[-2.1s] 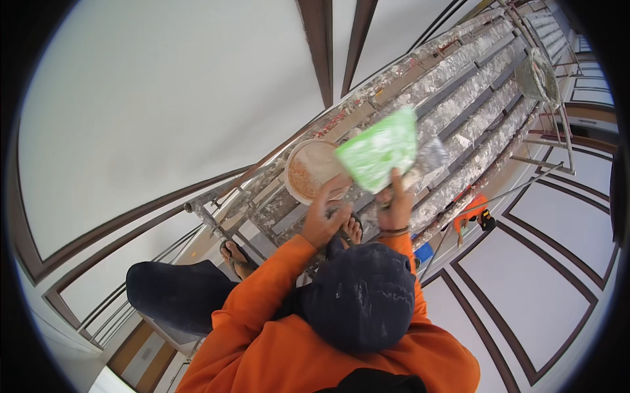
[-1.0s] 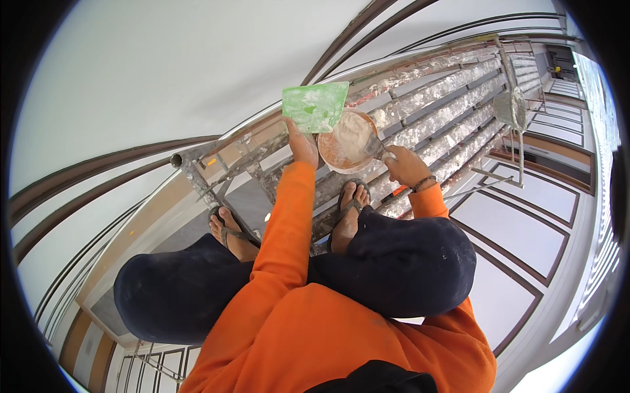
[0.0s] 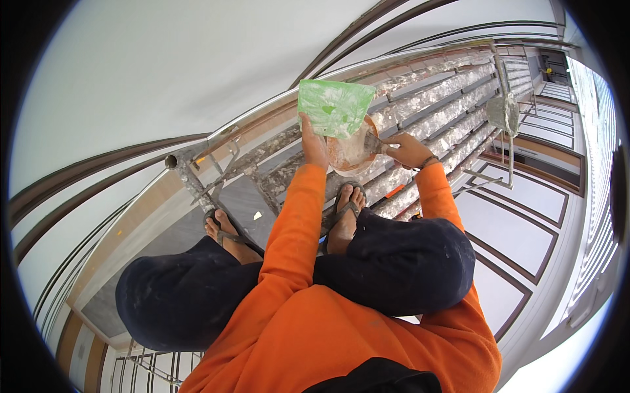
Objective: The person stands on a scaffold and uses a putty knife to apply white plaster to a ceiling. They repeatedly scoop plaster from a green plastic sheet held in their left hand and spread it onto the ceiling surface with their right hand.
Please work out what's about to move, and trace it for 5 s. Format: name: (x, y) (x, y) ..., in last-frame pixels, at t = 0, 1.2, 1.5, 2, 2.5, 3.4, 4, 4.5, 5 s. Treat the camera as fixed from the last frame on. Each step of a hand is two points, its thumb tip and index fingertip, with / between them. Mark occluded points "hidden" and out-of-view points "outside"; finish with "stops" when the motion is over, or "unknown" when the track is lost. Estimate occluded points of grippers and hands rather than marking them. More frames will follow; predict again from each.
green plastic scraper sheet: (334, 107) (306, 127) (301, 129) (301, 131) (311, 135) (318, 134) (311, 135) (308, 127) (322, 132)
metal putty knife: (384, 144) (367, 161) (365, 161) (365, 159) (368, 163) (378, 160) (365, 162) (365, 161) (373, 159)
left hand: (302, 112)/(313, 103) (293, 126)/(293, 121) (290, 127)/(289, 123) (288, 129)/(288, 124) (298, 130)/(299, 127) (308, 130)/(312, 119) (301, 131)/(307, 120) (295, 125)/(295, 120) (311, 137)/(313, 129)
right hand: (384, 150)/(382, 148) (376, 172)/(370, 156) (376, 173)/(368, 157) (376, 173)/(367, 159) (372, 175)/(372, 161) (384, 175)/(382, 163) (374, 173)/(373, 162) (370, 172)/(375, 156) (376, 169)/(388, 152)

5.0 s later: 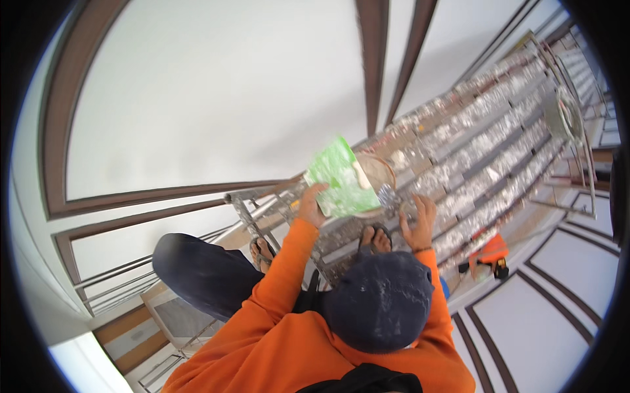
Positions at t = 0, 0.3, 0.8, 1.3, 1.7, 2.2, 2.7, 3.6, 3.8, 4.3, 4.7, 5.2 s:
green plastic scraper sheet: (341, 180) (342, 160) (287, 95) (225, 49) (255, 103) (271, 95) (293, 88) (404, 77) (392, 73) (360, 64) (305, 64) (285, 67)
left hand: (327, 185)/(335, 178) (327, 176)/(333, 160) (259, 137)/(271, 122) (146, 125)/(169, 119) unknown
right hand: (404, 215)/(415, 196) (386, 205)/(394, 186) (326, 119)/(316, 103) (244, 82)/(252, 40) (268, 132)/(278, 98) (285, 118)/(287, 93) (310, 113)/(306, 93) (402, 109)/(411, 98) (397, 103)/(393, 88) (363, 95)/(364, 79) (314, 96)/(314, 79) (293, 104)/(297, 89)

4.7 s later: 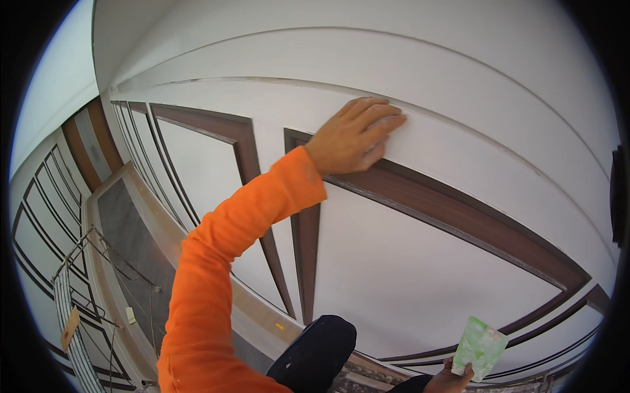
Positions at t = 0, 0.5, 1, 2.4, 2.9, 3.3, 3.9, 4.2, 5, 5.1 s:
green plastic scraper sheet: (479, 348) (473, 339) (464, 333) (247, 204) (211, 149) (269, 102) (283, 108) (283, 107) (282, 110) (274, 118)
left hand: (375, 131)/(398, 117) (248, 95)/(255, 81) (290, 102)/(296, 87) (234, 216)/(247, 201) (229, 165)/(221, 149) (271, 126)/(264, 95) (283, 132)/(285, 101) (282, 133)/(287, 99) (261, 135)/(286, 101) (252, 143)/(281, 110)
right hand: (470, 364)/(472, 354) (458, 357)/(461, 349) (453, 355)/(457, 344) (335, 301)/(345, 286) (353, 302)/(358, 290) stops

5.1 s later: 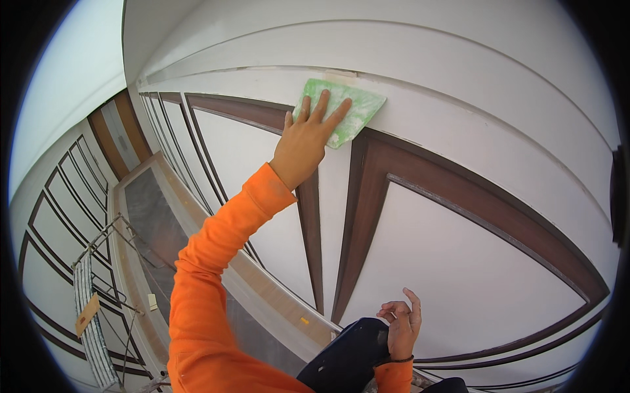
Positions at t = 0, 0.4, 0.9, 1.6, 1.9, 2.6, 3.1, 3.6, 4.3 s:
green plastic scraper sheet: (339, 110) (270, 169) (367, 272) (293, 134) (332, 92) (336, 86) (340, 75) (311, 63) (316, 95)
left hand: (313, 134)/(348, 102) (274, 190)/(273, 170) (351, 278)/(363, 270) (297, 155)/(298, 132) (310, 113)/(330, 85) (309, 102)/(333, 79) (298, 76)/(327, 67) (287, 71)/(308, 58) (297, 93)/(308, 90)
right hand: (402, 304)/(404, 291) (448, 344)/(456, 333) outside outside outside outside outside outside (490, 375)/(490, 375)

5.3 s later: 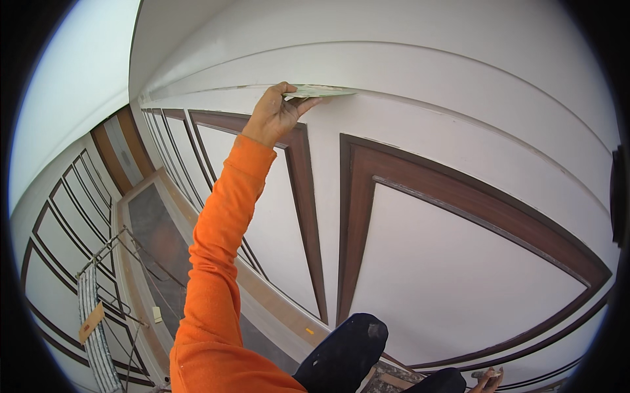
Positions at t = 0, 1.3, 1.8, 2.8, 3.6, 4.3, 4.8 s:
green plastic scraper sheet: (317, 91) (280, 59) (284, 121) (357, 261) (297, 150) (342, 115) (324, 133)
metal putty knife: (482, 374) (481, 383) (483, 374) (411, 247) (452, 268) (466, 284) (469, 286)
left hand: (293, 87)/(298, 87) (249, 54)/(262, 55) (265, 133)/(269, 120) (335, 289)/(338, 250) (305, 180)/(301, 145) (328, 142)/(352, 111) (310, 155)/(334, 128)
right hand: (495, 371)/(496, 370) (489, 381)/(499, 377) (493, 371)/(495, 368) (423, 285)/(424, 246) (453, 284)/(456, 268) (460, 299)/(469, 286) (463, 300)/(473, 289)

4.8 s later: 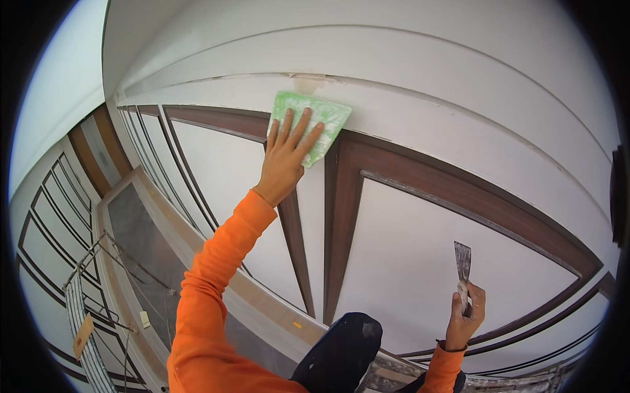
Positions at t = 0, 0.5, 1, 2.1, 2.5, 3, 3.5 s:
green plastic scraper sheet: (308, 125) (292, 105) (230, 97) (277, 82) (291, 81) stops
left hand: (292, 148)/(320, 119) (279, 131)/(304, 100) (234, 114)/(226, 97) (255, 80)/(264, 76) (266, 80)/(272, 78) stops

